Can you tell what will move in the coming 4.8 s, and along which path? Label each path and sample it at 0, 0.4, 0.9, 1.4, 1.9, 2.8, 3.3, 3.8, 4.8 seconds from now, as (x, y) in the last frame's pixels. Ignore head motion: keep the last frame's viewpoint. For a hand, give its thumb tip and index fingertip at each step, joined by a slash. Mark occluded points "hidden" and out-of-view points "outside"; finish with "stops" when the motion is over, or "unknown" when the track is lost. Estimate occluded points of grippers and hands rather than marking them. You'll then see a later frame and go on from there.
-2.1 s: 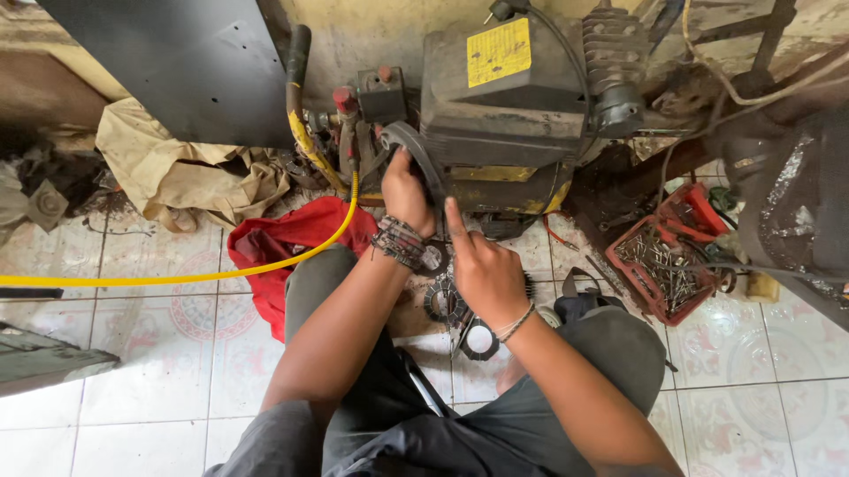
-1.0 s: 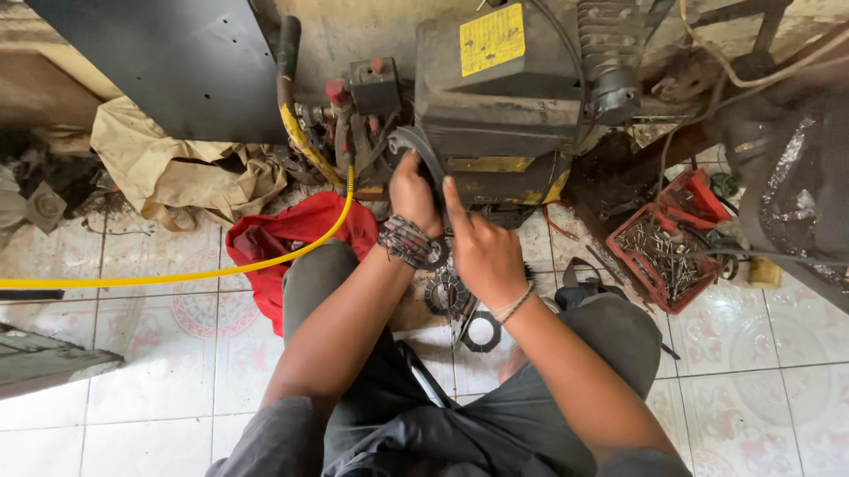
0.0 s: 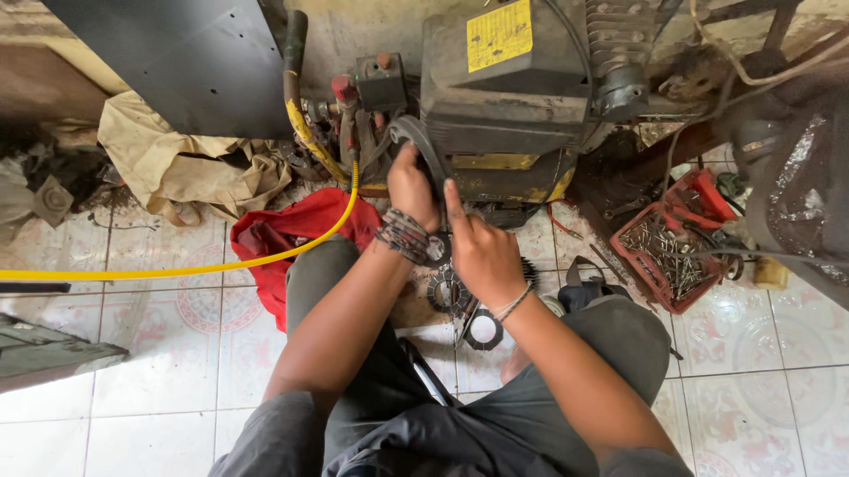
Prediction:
hacksaw blade with orange paint: (447, 183) (446, 183) (449, 165) (446, 183) (445, 190) (454, 169) (452, 176) (448, 190) (460, 172)
left hand: (420, 149)/(442, 138) (420, 145)/(437, 142) (428, 148)/(448, 150) (413, 144)/(435, 139) (406, 139)/(428, 133) (431, 161)/(450, 151) (421, 160)/(434, 145) (402, 143)/(412, 126) (438, 166)/(450, 156)
right hand: (465, 227)/(451, 183) (465, 229)/(449, 182) (467, 213)/(451, 164) (466, 228)/(449, 186) (467, 234)/(447, 190) (470, 215)/(457, 170) (470, 222)/(456, 177) (468, 236)/(450, 192) (477, 225)/(463, 176)

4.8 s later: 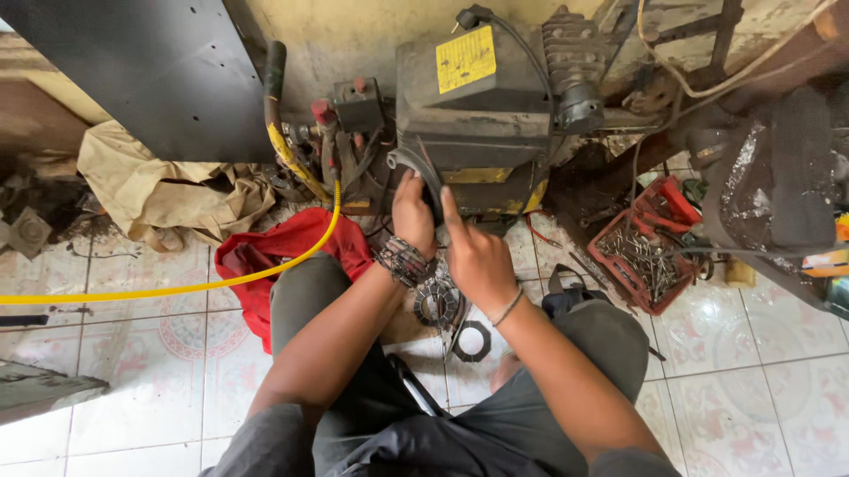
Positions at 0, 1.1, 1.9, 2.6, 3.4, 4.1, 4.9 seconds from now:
curved grey brake shoe: (428, 175) (432, 173) (424, 172) (416, 170) (411, 168) (402, 167) (421, 173)
hacksaw blade with orange paint: (442, 187) (444, 176) (437, 178) (437, 200) (432, 197) (430, 205) (435, 188)
left hand: (422, 184)/(433, 174) (430, 184)/(438, 171) (421, 182)/(432, 171) (409, 175)/(419, 157) (410, 169)/(431, 157) (381, 158)/(404, 152) (411, 174)/(430, 173)
right hand: (460, 236)/(445, 191) (458, 223)/(445, 178) (454, 225)/(441, 180) (456, 242)/(439, 202) (451, 241)/(434, 198) (452, 244)/(431, 206) (454, 232)/(438, 190)

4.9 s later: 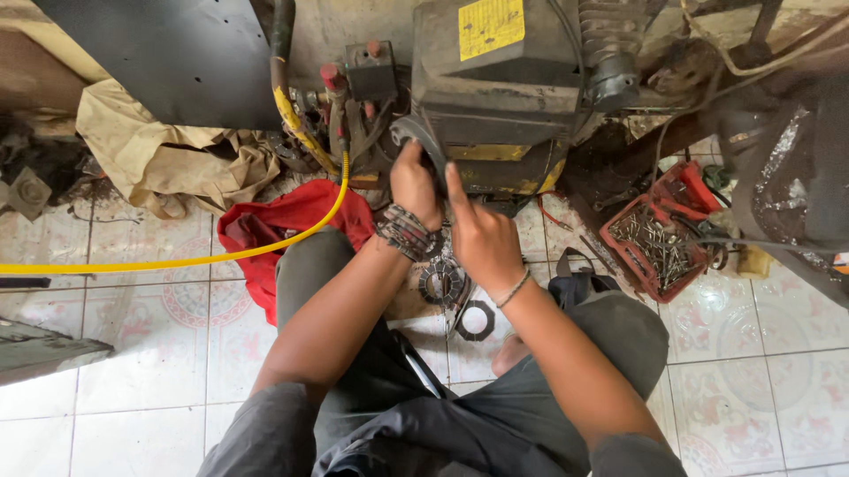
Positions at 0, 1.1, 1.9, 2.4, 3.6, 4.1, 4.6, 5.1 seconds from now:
curved grey brake shoe: (431, 147) (423, 141) (434, 146) (428, 142) (453, 147) (443, 147) (481, 141) (479, 142)
hacksaw blade with orange paint: (447, 164) (446, 174) (453, 164) (452, 174) (483, 173) (544, 173) (512, 194) (513, 194)
left hand: (421, 148)/(441, 147) (405, 133)/(425, 123) (428, 157)/(441, 138) (421, 146)/(433, 134) (443, 146)/(453, 129) (425, 138)/(444, 141) (481, 166)/(475, 168) (481, 165)/(469, 172)
right hand: (465, 212)/(451, 167) (465, 218)/(450, 174) (470, 212)/(457, 166) (471, 219)/(455, 175) (492, 200)/(502, 145) (541, 178)/(544, 144) (512, 195)/(499, 177) (510, 195)/(495, 184)

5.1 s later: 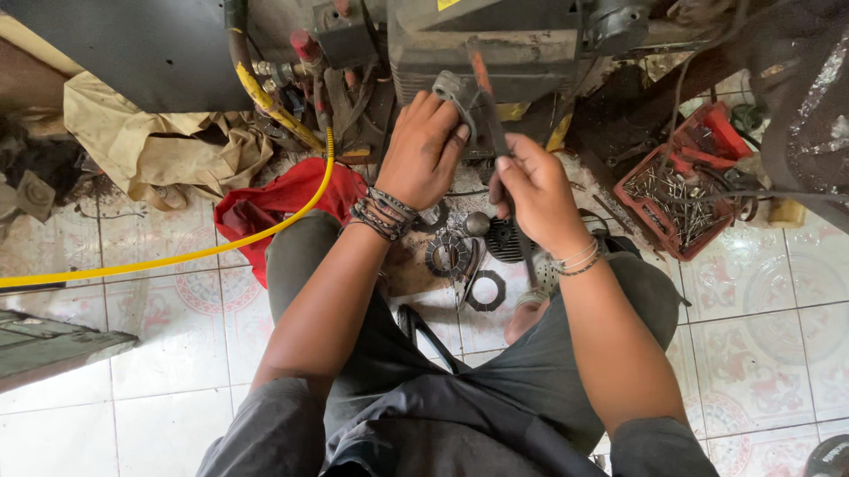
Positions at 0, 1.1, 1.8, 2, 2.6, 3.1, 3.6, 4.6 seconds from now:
curved grey brake shoe: (460, 103) (441, 125) (440, 126) (435, 123) (410, 106) (399, 100) stops
hacksaw blade with orange paint: (503, 159) (521, 138) (501, 161) (498, 158) (459, 154) (451, 160) (447, 161) (443, 163)
left hand: (465, 130)/(452, 139) (429, 118)/(446, 121) (423, 114)/(443, 119) (423, 108)/(440, 115) (390, 94)/(408, 97) (380, 84)/(392, 85) (376, 80)/(391, 80) (377, 85)/(391, 75)
right hand: (499, 161)/(483, 149) (513, 150)/(517, 114) (499, 161)/(504, 110) (497, 163)/(499, 108) (485, 197)/(456, 146) (482, 212)/(447, 155) (480, 214)/(445, 158) (477, 220)/(441, 164)

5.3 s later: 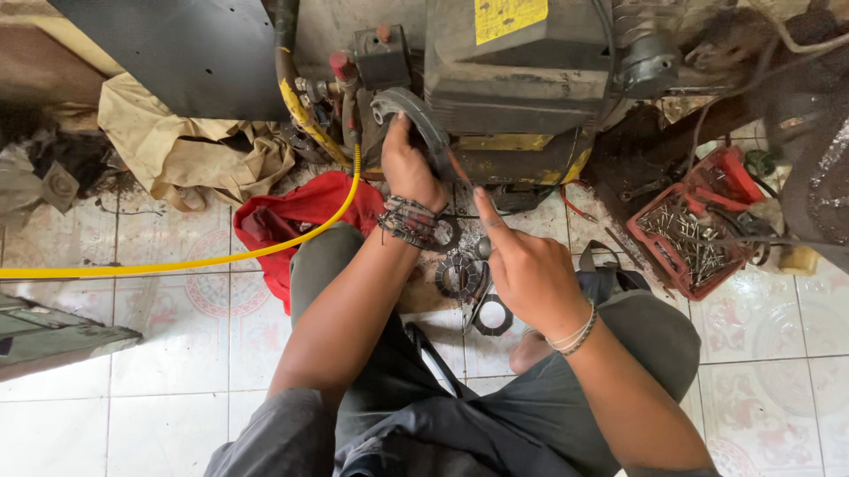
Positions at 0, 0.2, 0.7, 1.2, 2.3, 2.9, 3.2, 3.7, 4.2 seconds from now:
curved grey brake shoe: (424, 127) (440, 135) (424, 126) (440, 135) (454, 134) (433, 126) (419, 122) (439, 131) (444, 137)
hacksaw blade with orange paint: (475, 193) (477, 179) (475, 192) (473, 177) (486, 172) (476, 189) (468, 195) (471, 177) (479, 183)
left hand: (408, 114)/(416, 105) (424, 118)/(429, 109) (402, 109)/(410, 95) (403, 122)/(404, 107) (445, 136)/(439, 117) (420, 128)/(431, 111) (406, 125)/(423, 114) (422, 133)/(437, 118) (428, 130)/(443, 117)
right hand: (503, 247)/(475, 194) (507, 234)/(478, 179) (503, 248)/(473, 191) (503, 233)/(475, 174) (511, 233)/(485, 168) (502, 248)/(474, 187) (498, 254)/(467, 195) (500, 235)/(472, 177) (505, 245)/(479, 183)

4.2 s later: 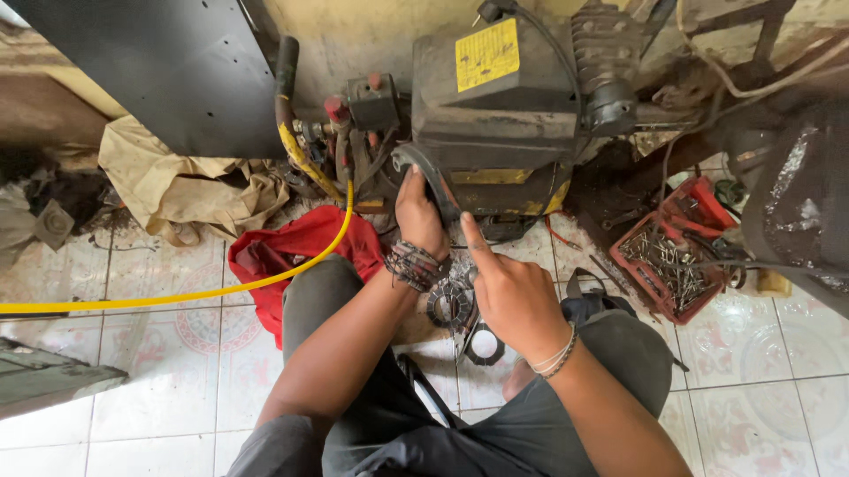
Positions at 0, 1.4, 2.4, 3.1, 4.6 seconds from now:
hacksaw blade with orange paint: (463, 215) (452, 209) (452, 209) (453, 200) (459, 206)
left hand: (415, 167)/(430, 156) (414, 163)/(431, 157) (414, 163)/(424, 153) (421, 172)/(426, 160) (421, 185)/(427, 167)
right hand: (489, 272)/(462, 215) (476, 260)/(454, 207) (478, 261)/(454, 209) (478, 252)/(457, 201) (485, 257)/(463, 207)

